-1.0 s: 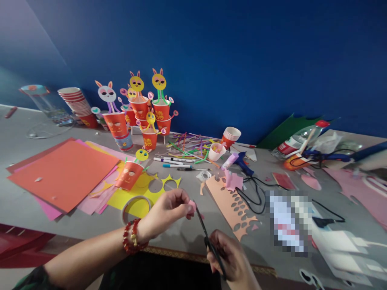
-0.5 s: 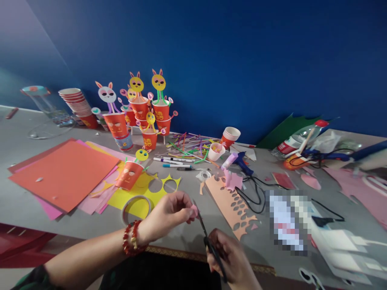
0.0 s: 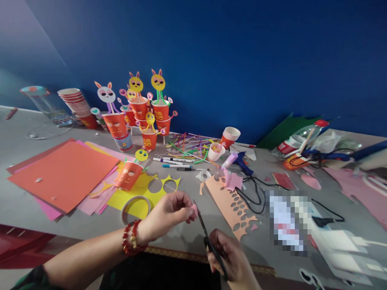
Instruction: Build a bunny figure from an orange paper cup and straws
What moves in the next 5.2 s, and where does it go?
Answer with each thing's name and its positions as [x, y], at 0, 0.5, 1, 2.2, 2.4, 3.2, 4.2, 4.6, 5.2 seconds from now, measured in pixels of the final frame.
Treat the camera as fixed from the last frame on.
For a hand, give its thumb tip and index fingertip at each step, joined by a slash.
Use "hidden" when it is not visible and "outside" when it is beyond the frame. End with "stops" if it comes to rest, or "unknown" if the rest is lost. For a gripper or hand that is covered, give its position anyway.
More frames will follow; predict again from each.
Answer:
right hand: [209, 250]/[212, 255] [208, 249]/[213, 255] [201, 252]/[213, 256] [205, 248]/[214, 256] [203, 248]/[214, 256] stops

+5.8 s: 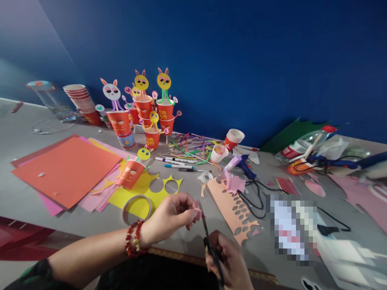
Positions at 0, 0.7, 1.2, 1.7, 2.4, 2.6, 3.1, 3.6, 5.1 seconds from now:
black-handled scissors: [208, 241] [209, 241] [220, 231] [208, 218] [201, 218] [202, 229] stops
small pink paper circle: [197, 212] [198, 210] [196, 210] [191, 212] [185, 213] [183, 213] [182, 213] [186, 213] [186, 204]
left hand: [205, 210]/[195, 214] [203, 213]/[196, 217] [202, 207]/[193, 213] [195, 207]/[188, 214] [185, 211]/[179, 216] [184, 210]/[180, 215] [174, 205]/[177, 216] [177, 211]/[176, 219] [161, 190]/[162, 202]
right hand: [201, 251]/[211, 258] [202, 250]/[213, 258] [211, 241]/[212, 238] [211, 230]/[213, 227] [208, 228]/[213, 229] [195, 218]/[196, 217] [183, 209]/[187, 217] [187, 209]/[192, 215] [185, 205]/[194, 210]

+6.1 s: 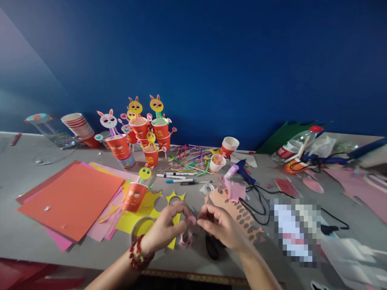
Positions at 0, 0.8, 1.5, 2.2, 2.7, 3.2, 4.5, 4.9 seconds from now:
black-handled scissors: [211, 244] [210, 222] [196, 228] [196, 228] [196, 229] [200, 226] [209, 231] [209, 231]
small pink paper circle: [193, 220] [186, 202] [190, 202] [189, 203] [190, 203] [190, 201] [195, 225] [204, 215]
left hand: [194, 218]/[188, 224] [187, 199]/[184, 207] [191, 199]/[187, 208] [189, 201]/[187, 209] [190, 201]/[187, 208] [190, 200]/[187, 208] [194, 226]/[193, 229] [181, 208]/[181, 216]
right hand: [198, 220]/[202, 224] [211, 230]/[209, 232] [194, 236]/[195, 235] [195, 236]/[195, 237] [194, 235]/[195, 236] [196, 231]/[200, 237] [196, 223]/[198, 230] [204, 214]/[206, 222]

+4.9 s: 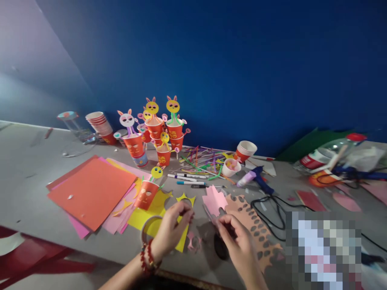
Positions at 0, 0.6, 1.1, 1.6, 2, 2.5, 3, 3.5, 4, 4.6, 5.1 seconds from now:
black-handled scissors: [218, 238] [218, 238] [218, 238] [218, 238] [224, 224] [223, 213] stops
small pink paper circle: [216, 222] [225, 221] [232, 230] [237, 228] [237, 225] [235, 223] [239, 224] [240, 224] [239, 223] [223, 223] [209, 225]
jagged pink paper piece: [215, 201] [221, 203] [213, 158] [188, 166] stops
bunch of pink paper trimmings: [194, 242] [194, 242] [194, 242] [194, 242] [194, 242] [193, 245] [211, 190] [236, 164] stops
left hand: [193, 211]/[193, 220] [213, 211]/[226, 199] [210, 151]/[214, 150] [210, 218]/[218, 217] [216, 244]/[226, 222] [196, 249]/[201, 240] [213, 192]/[213, 194] [239, 162]/[239, 160] [232, 165]/[235, 169] [208, 223]/[210, 223] [208, 222]/[203, 226]
right hand: [217, 221]/[218, 229] [229, 222]/[228, 228] [233, 228]/[233, 235] [238, 228]/[237, 233] [241, 228]/[238, 233] [237, 226]/[236, 230] [241, 226]/[240, 231] [241, 227]/[241, 232] [242, 224]/[240, 231] [226, 223]/[224, 230] [211, 226]/[209, 231]

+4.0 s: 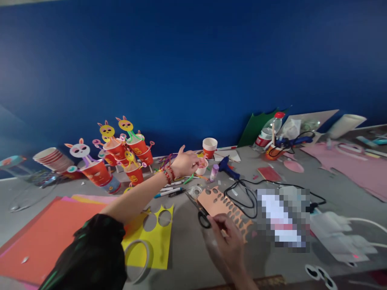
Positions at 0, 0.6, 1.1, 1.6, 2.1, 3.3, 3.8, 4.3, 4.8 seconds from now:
small pink paper circle: [209, 217] [194, 224] [181, 231] [174, 232] [175, 232] hidden hidden [176, 238] [176, 238]
small pink paper circle: hidden hidden hidden hidden [178, 232] [187, 232] stops
roll of white tape: [136, 261] [136, 261] [136, 261] [136, 261] [136, 261] [136, 261] [136, 261] [135, 257] [173, 226]
left hand: [196, 165]/[201, 167] [180, 229]/[182, 228] [179, 228]/[177, 234] [172, 230]/[172, 236] [173, 228]/[173, 234] [174, 233]/[176, 237] [177, 232]/[178, 232] [129, 281]/[136, 278] [170, 243]/[171, 243]
right hand: [211, 218]/[212, 225] [195, 223]/[197, 230] [181, 231]/[183, 237] [177, 232]/[179, 238] [179, 230]/[181, 238] [194, 231]/[189, 235] [197, 233]/[189, 236] [195, 234]/[188, 235] [186, 239]/[183, 227]

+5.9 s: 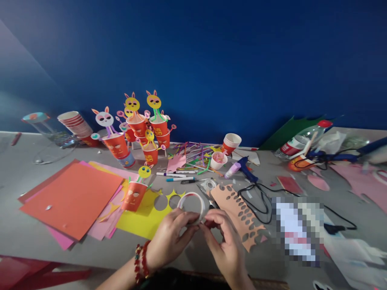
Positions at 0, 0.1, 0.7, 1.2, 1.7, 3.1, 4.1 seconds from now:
roll of white tape: [192, 208] [191, 207] [191, 210] [192, 210] [187, 198] [195, 196] [195, 196]
left hand: [195, 224]/[200, 218] [196, 224]/[200, 218] [192, 222]/[201, 219] [192, 218]/[199, 222] [189, 208]/[198, 209] [195, 235]/[199, 229] [195, 235]/[200, 225]
right hand: [206, 221]/[204, 221] [207, 221]/[204, 221] [204, 222]/[201, 222] [202, 221]/[199, 227] [216, 218]/[217, 224] [205, 219]/[202, 224] [214, 228]/[199, 220]

